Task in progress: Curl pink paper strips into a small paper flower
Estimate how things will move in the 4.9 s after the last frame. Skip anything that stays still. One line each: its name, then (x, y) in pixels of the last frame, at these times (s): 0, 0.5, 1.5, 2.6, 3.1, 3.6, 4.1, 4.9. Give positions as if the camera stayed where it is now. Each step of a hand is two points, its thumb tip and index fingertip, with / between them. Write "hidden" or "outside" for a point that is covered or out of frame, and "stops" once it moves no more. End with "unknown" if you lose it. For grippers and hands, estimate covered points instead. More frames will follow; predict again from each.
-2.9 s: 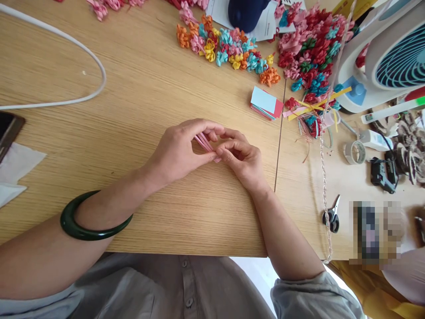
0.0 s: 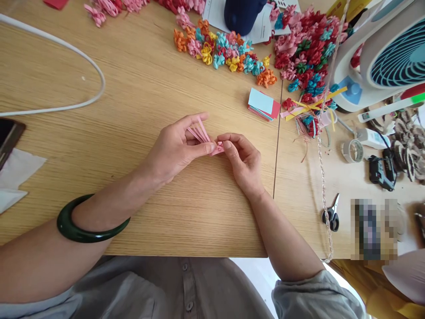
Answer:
bundle of pink paper strips: (209, 142) (210, 144) (216, 151) (217, 157) stops
left hand: (222, 146)/(211, 114) (220, 147)/(213, 121) (221, 149)/(221, 128) (218, 144)/(222, 147) (216, 141)/(217, 150) (216, 144)/(218, 150) (219, 145)/(217, 147) (215, 138)/(217, 144)
right hand: (221, 142)/(218, 140) (218, 146)/(222, 132) (216, 145)/(216, 146) (216, 146)/(219, 155) (211, 145)/(216, 153) (212, 143)/(220, 152) (215, 143)/(222, 151) (217, 142)/(222, 153)

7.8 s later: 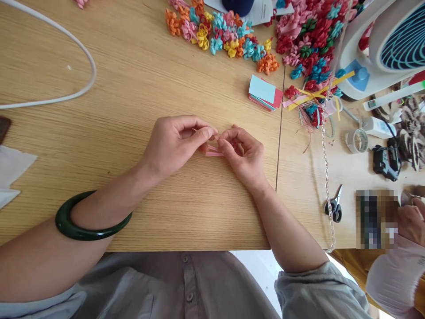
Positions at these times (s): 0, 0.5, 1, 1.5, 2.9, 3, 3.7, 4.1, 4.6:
left hand: (214, 132)/(216, 139) (217, 138)/(217, 142) (216, 133)/(219, 141) (215, 139)/(216, 142) (214, 137)/(217, 141) (213, 135)/(216, 140) (216, 138)/(219, 142) (217, 137)/(218, 139) (208, 140)/(211, 145)

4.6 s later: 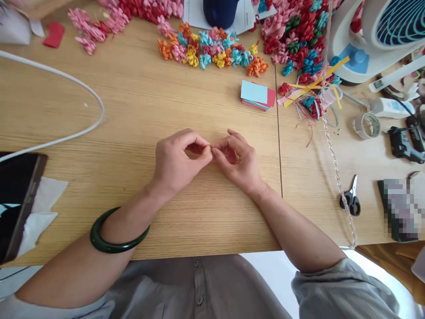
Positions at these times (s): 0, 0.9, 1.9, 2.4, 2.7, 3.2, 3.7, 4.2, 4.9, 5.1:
left hand: (206, 148)/(209, 152) (215, 144)/(216, 146) (215, 146)/(213, 146) (210, 147)/(210, 150) (207, 143)/(211, 144) (212, 145)/(213, 148) (206, 144)/(208, 150) (212, 139)/(215, 139) (209, 141)/(214, 148) (210, 142)/(211, 148)

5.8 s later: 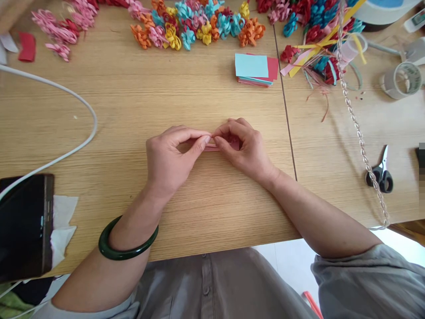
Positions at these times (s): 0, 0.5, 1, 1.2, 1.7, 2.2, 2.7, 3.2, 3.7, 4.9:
left hand: (207, 136)/(213, 139) (209, 139)/(211, 141) (206, 134)/(211, 139) (213, 136)/(215, 139) (209, 140)/(211, 142) (208, 143)/(206, 145) (210, 144)/(203, 144) (207, 138)/(212, 135) (207, 143)/(209, 141) (215, 147)/(206, 137)
right hand: (213, 138)/(213, 141) (213, 141)/(212, 145) (215, 140)/(214, 145) (215, 139)/(214, 145) (215, 141)/(213, 145) (211, 145)/(208, 146) (207, 145)/(210, 148) (211, 140)/(212, 144) (208, 144)/(208, 147) (204, 155)/(209, 156)

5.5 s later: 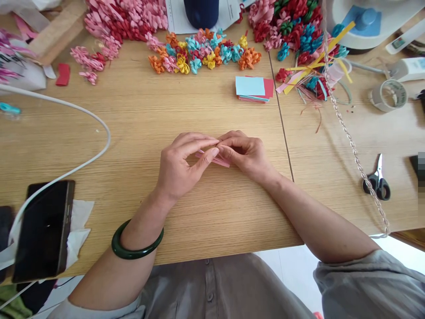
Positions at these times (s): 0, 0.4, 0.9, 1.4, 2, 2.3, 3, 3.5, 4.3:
bundle of pink paper strips: (216, 159) (216, 156) (213, 150) (212, 150) (210, 150) (209, 149) (209, 151) (208, 149) (205, 149)
left hand: (217, 149)/(223, 145) (210, 141)/(199, 130) (228, 151)/(226, 154) (222, 147)/(223, 154) (220, 144)/(219, 153) (218, 142)/(215, 151) (218, 151)/(216, 154) (218, 146)/(216, 155) (218, 150)/(215, 150)
right hand: (215, 149)/(213, 154) (216, 145)/(217, 152) (216, 141)/(219, 151) (215, 142)/(217, 149) (213, 145)/(213, 149) (215, 142)/(211, 145) (214, 147)/(216, 151) stops

